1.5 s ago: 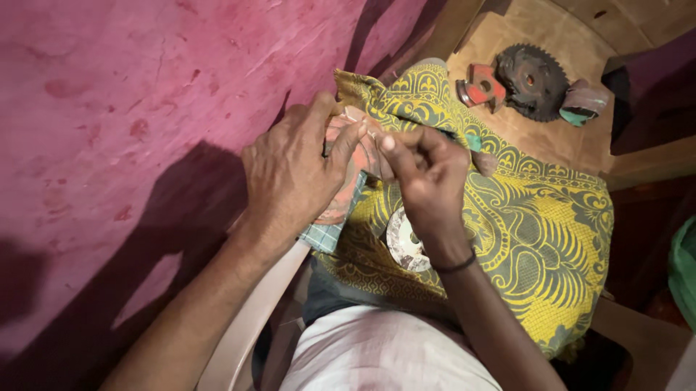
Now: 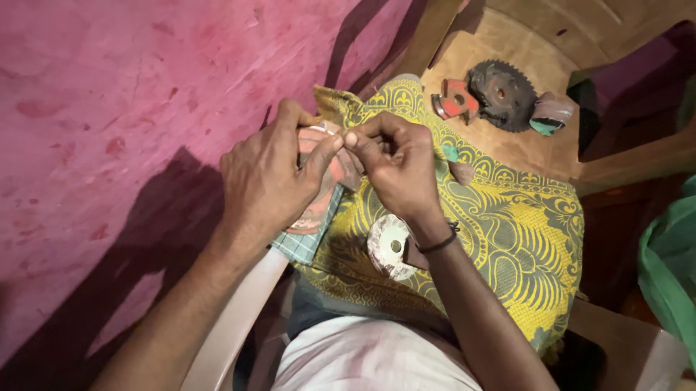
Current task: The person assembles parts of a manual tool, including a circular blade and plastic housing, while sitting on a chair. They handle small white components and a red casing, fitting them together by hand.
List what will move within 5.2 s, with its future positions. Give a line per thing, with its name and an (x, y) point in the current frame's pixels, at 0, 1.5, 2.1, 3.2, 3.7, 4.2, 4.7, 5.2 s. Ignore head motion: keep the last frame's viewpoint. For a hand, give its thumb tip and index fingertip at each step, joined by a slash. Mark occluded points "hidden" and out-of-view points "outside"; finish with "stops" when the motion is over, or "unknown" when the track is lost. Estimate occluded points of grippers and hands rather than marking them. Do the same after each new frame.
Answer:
large orange curved cutter blade: (316, 182) (324, 178) (328, 180) (333, 184) (338, 187) (338, 192) (339, 187) (341, 183)
small folded sandpaper piece: (344, 137) (362, 175) (366, 166) (363, 173) (368, 166) (372, 181) (366, 158) (367, 155)
left hand: (340, 139)/(306, 123) (336, 130)/(295, 120) (335, 138)/(297, 117) (341, 142)/(317, 116) (340, 136)/(320, 121) (339, 133)/(315, 107) (342, 132)/(321, 108) (338, 132)/(312, 102)
right hand: (351, 142)/(355, 150) (360, 153)/(362, 166) (374, 166)/(368, 152) (371, 181)/(367, 172) (376, 176)/(373, 176) (374, 170)/(374, 170) (374, 167)/(377, 176) (373, 171)/(373, 179)

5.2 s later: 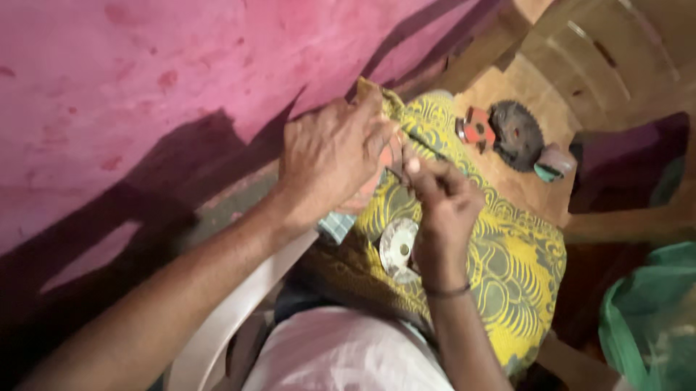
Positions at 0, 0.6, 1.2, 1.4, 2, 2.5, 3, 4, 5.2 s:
large orange curved cutter blade: (375, 178) (366, 180) (365, 169) (369, 167) (367, 165) (356, 152) (365, 155) (357, 160) (356, 162)
small folded sandpaper piece: (408, 159) (403, 151) (396, 148) (396, 168) (393, 163) (475, 170) (450, 172) (392, 172) (392, 163)
left hand: (390, 129)/(370, 94) (389, 128)/(368, 102) (384, 127)/(368, 108) (393, 118)/(376, 102) (391, 118)/(373, 104) (381, 110)/(369, 104) (392, 120)/(378, 105) (386, 122)/(357, 102) (379, 123)/(347, 113)
right hand: (411, 175)/(406, 182) (407, 172)/(404, 177) (402, 168)/(398, 165) (404, 165)/(400, 168) (397, 162)/(394, 169) (483, 177)/(468, 169) (461, 174)/(450, 157) (399, 178)/(399, 161) (397, 157)/(396, 149)

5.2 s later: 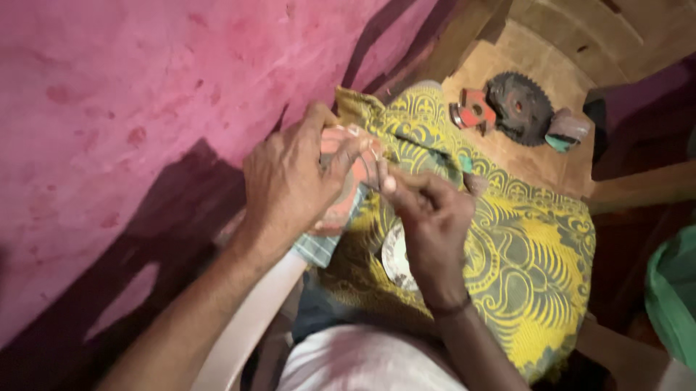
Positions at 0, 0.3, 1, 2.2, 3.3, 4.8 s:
small folded sandpaper piece: (383, 176) (385, 172) (380, 164) (369, 136) (381, 173) (383, 190)
left hand: (360, 141)/(328, 135) (361, 140)/(328, 127) (366, 137)/(334, 129) (364, 138)/(334, 122) (362, 131)/(339, 120) (365, 132)/(340, 119)
right hand: (386, 170)/(385, 161) (386, 160)/(387, 150) (387, 164)/(386, 156) (379, 153)/(379, 147) (388, 184)/(387, 177) (389, 187)/(391, 180)

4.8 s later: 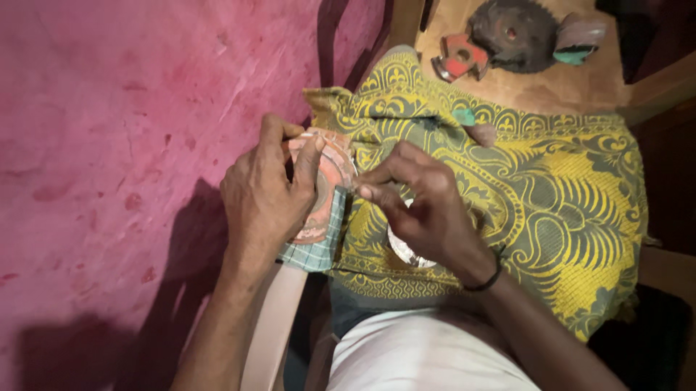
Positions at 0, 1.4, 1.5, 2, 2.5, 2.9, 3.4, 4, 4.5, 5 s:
small folded sandpaper piece: (357, 188) (357, 165) (360, 188) (354, 165) (356, 175) (355, 169) (358, 180) (359, 184) stops
right hand: (361, 184)/(361, 176) (366, 182)/(373, 187) (361, 176)/(368, 179) (363, 182)/(373, 188) (365, 173)/(367, 174) (371, 174)/(366, 173) (369, 177)/(367, 176) (370, 185)/(372, 182) (364, 175)/(368, 172) (365, 170)/(370, 171)

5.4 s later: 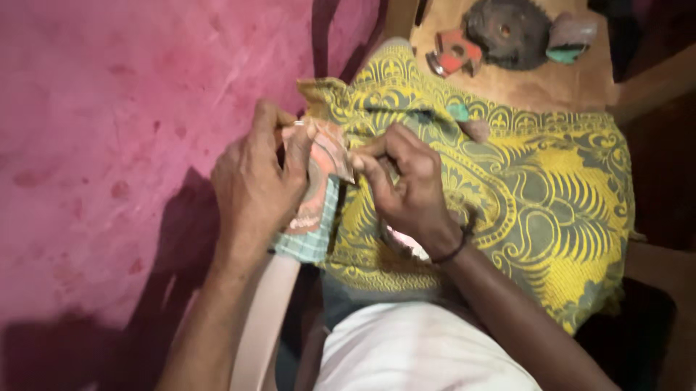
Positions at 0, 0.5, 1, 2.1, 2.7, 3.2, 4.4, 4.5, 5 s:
large orange curved cutter blade: (315, 177) (319, 181) (320, 183) (315, 183) (317, 203) (311, 202) (317, 200) (318, 196) (312, 191)
small folded sandpaper piece: (351, 159) (357, 172) (358, 181) (382, 143) (354, 171) (352, 178) (358, 176) (356, 176) (360, 196)
left hand: (313, 128)/(292, 126) (315, 126)/(292, 128) (317, 128)/(292, 128) (314, 134)/(295, 127) (318, 151)/(292, 143) (310, 161)/(297, 141) (326, 165)/(299, 147) (326, 160)/(296, 141) (321, 156)/(294, 145)
right hand: (365, 173)/(371, 172) (365, 168)/(366, 166) (362, 165)/(362, 164) (387, 148)/(386, 151) (361, 178)/(361, 178) (359, 183)/(359, 184) (361, 177)/(360, 180) (362, 174)/(361, 177) (358, 178)/(350, 186)

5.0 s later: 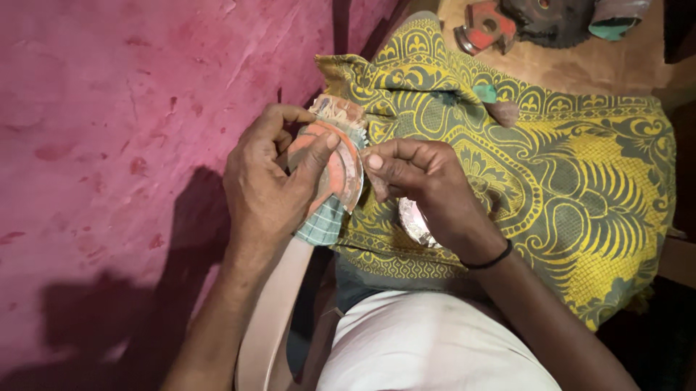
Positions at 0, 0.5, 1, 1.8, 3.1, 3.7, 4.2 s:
large orange curved cutter blade: (325, 174) (332, 180) (321, 183) (243, 178) (245, 126) (333, 166) (345, 172)
small folded sandpaper piece: (376, 180) (376, 167) (397, 153) (405, 142) (406, 159) (401, 157) (403, 154)
left hand: (335, 136)/(307, 123) (331, 140)/(302, 124) (321, 150)/(289, 144) (212, 128)/(244, 148) (197, 59)/(206, 76) (331, 112)/(312, 123) (343, 124)/(304, 105)
right hand: (375, 161)/(366, 169) (380, 149)/(377, 152) (406, 132)/(400, 141) (414, 122)/(411, 135) (414, 141)/(409, 155) (409, 139)/(403, 139) (411, 135)/(406, 128)

